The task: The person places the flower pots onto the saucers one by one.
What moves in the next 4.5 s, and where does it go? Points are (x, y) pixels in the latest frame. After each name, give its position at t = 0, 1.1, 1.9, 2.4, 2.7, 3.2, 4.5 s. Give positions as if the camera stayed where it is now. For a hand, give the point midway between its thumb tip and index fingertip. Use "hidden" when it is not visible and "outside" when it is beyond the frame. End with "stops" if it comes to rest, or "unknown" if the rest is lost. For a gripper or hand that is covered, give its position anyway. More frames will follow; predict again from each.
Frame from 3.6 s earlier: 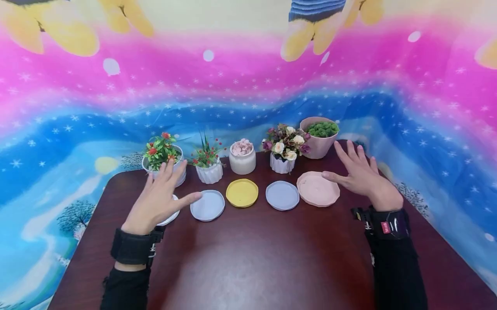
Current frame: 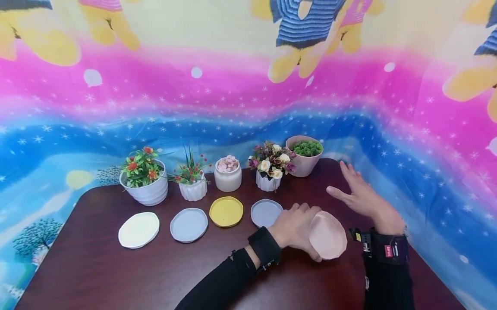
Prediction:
pink saucer: (325, 235) (343, 271) (339, 271) stops
pink pot with green plant: (304, 156) (304, 156) (304, 156) (304, 156) (305, 157) (305, 157) (320, 158)
left hand: (325, 235) (343, 275) (331, 269) stops
right hand: (339, 174) (343, 172) (336, 164) (323, 139) (320, 147) (314, 151) (326, 149)

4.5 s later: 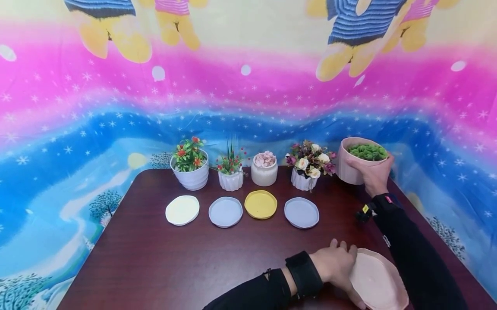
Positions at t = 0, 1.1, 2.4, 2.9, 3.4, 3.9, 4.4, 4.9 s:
pink pot with green plant: (363, 161) (362, 168) (370, 176) (375, 185) (380, 192) (381, 198) (384, 204) (387, 210)
right hand: (370, 153) (370, 161) (382, 173) (387, 184) (393, 191) (395, 199) (398, 205) (400, 211)

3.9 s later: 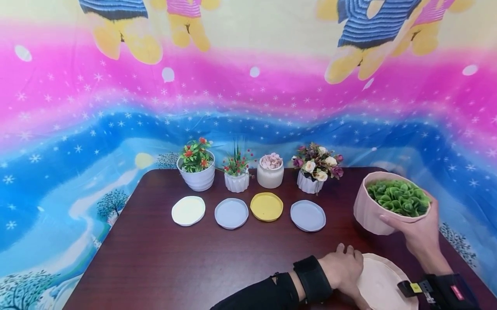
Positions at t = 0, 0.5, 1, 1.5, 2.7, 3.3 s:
pink pot with green plant: (391, 202) (393, 209) (396, 215) (400, 220) (410, 233) (419, 248)
right hand: (404, 203) (407, 210) (409, 216) (414, 222) (426, 239) (438, 254)

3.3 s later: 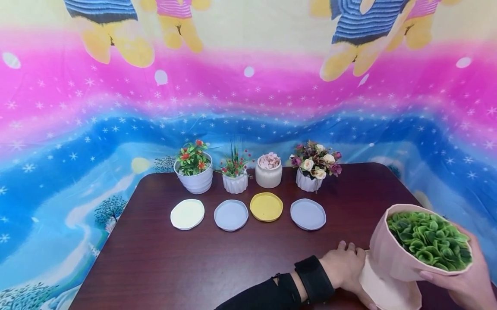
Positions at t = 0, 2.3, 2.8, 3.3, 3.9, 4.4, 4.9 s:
pink pot with green plant: (419, 243) hidden (404, 268) stops

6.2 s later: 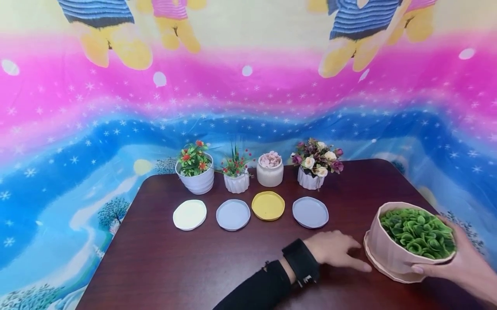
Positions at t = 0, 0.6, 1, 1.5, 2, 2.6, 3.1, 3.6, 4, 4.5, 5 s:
blue-grey saucer: (311, 212) (311, 212) (311, 214) (312, 214) (316, 230) (329, 259) stops
left hand: (368, 258) (319, 215) (318, 215) (319, 217) (322, 230) (333, 259) (331, 260) (327, 261) stops

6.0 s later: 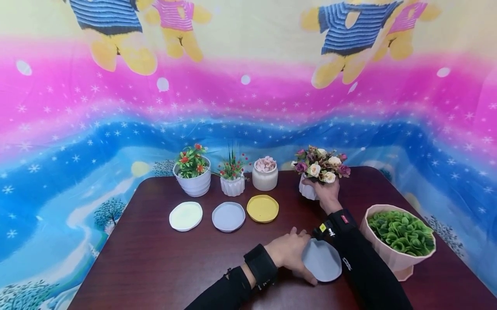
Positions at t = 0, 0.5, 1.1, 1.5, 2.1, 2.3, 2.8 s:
white ribbed pot with roses: (315, 177) (318, 179) (319, 185) (319, 187) (322, 196) (322, 200) (324, 207)
right hand: (317, 172) (318, 173) (318, 177) (318, 180) (320, 191) (320, 193) (325, 204)

